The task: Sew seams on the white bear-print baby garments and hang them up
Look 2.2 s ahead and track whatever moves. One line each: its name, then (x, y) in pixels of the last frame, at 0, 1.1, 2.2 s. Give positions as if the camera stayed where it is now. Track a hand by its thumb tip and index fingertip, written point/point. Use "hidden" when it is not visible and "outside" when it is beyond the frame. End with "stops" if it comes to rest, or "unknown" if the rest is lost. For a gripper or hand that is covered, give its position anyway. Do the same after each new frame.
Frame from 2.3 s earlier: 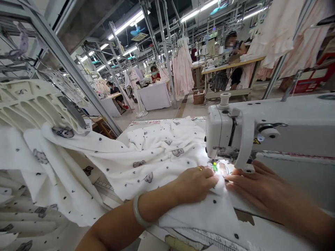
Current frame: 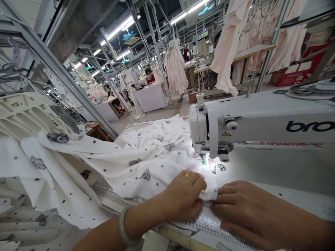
large white bear-print garment panel: (156, 155) (154, 150) (153, 148)
left hand: (201, 199)/(205, 190) (200, 179)/(206, 179) (194, 168)/(202, 162)
right hand: (220, 218)/(219, 221) (216, 187)/(219, 194) (214, 179)/(207, 169)

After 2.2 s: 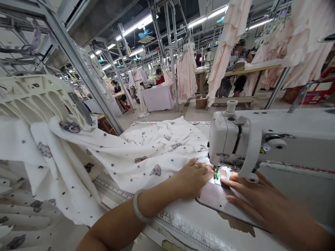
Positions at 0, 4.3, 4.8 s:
narrow white bear-print piece with ruffle: hidden (197, 205) (170, 204)
left hand: (204, 180)/(213, 174) (147, 142)/(154, 139) (174, 151)/(181, 151)

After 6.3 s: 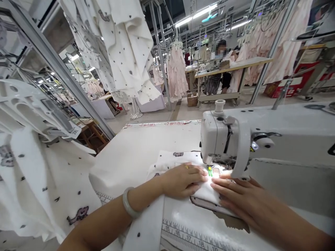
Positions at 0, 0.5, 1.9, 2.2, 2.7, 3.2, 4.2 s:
narrow white bear-print piece with ruffle: (160, 192) (157, 197) (155, 198) (155, 199) (152, 196) (168, 206) (174, 208)
left hand: (200, 186)/(211, 184) (199, 182)/(209, 180) (195, 171)/(209, 175) (196, 171)/(209, 175) (186, 159)/(196, 160) (201, 184)/(197, 175) (200, 187)/(210, 181)
right hand: (221, 200)/(205, 183) (222, 199)/(210, 188) (222, 197)/(212, 180) (223, 195)/(213, 181) (223, 192)/(213, 180) (228, 196)/(215, 189) (219, 194)/(207, 180)

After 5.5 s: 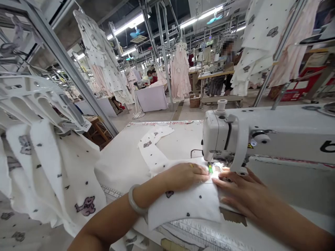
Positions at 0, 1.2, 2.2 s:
narrow white bear-print piece with ruffle: (178, 192) hidden (187, 212)
right hand: (222, 197)/(209, 181) (222, 201)/(210, 189) (217, 208)/(203, 186)

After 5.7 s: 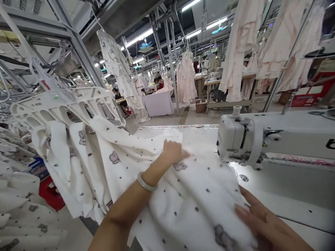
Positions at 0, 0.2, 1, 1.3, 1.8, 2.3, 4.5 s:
large white bear-print garment panel: (167, 188) (164, 185) (165, 174) (166, 171) (164, 171) (164, 172) (174, 172)
left hand: (187, 151)/(181, 150) (198, 158)/(204, 156) (221, 166)/(216, 166) (223, 178)/(218, 176) (224, 181)/(220, 178) (221, 180)/(219, 180) (219, 179)/(222, 183)

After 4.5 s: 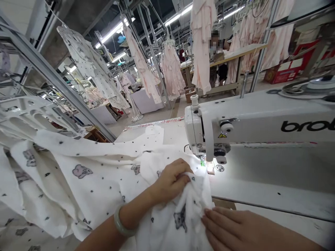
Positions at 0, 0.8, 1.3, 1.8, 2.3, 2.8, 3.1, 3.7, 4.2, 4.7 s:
left hand: (189, 176)/(192, 179) (202, 187)/(209, 184) (208, 209)/(207, 178) (194, 174)/(192, 173) (195, 186)/(200, 182) (197, 194)/(207, 191) (201, 187)/(207, 182) (200, 173)/(198, 179) (197, 184)/(205, 183) (199, 172)/(203, 173)
right hand: (227, 247)/(204, 233) (220, 212)/(205, 213) (227, 222)/(205, 216) (215, 213)/(211, 213) (206, 191)/(202, 193) (213, 202)/(209, 209) (213, 194)/(211, 200) (213, 173)/(208, 170) (208, 180)/(214, 188) (210, 176)/(208, 178)

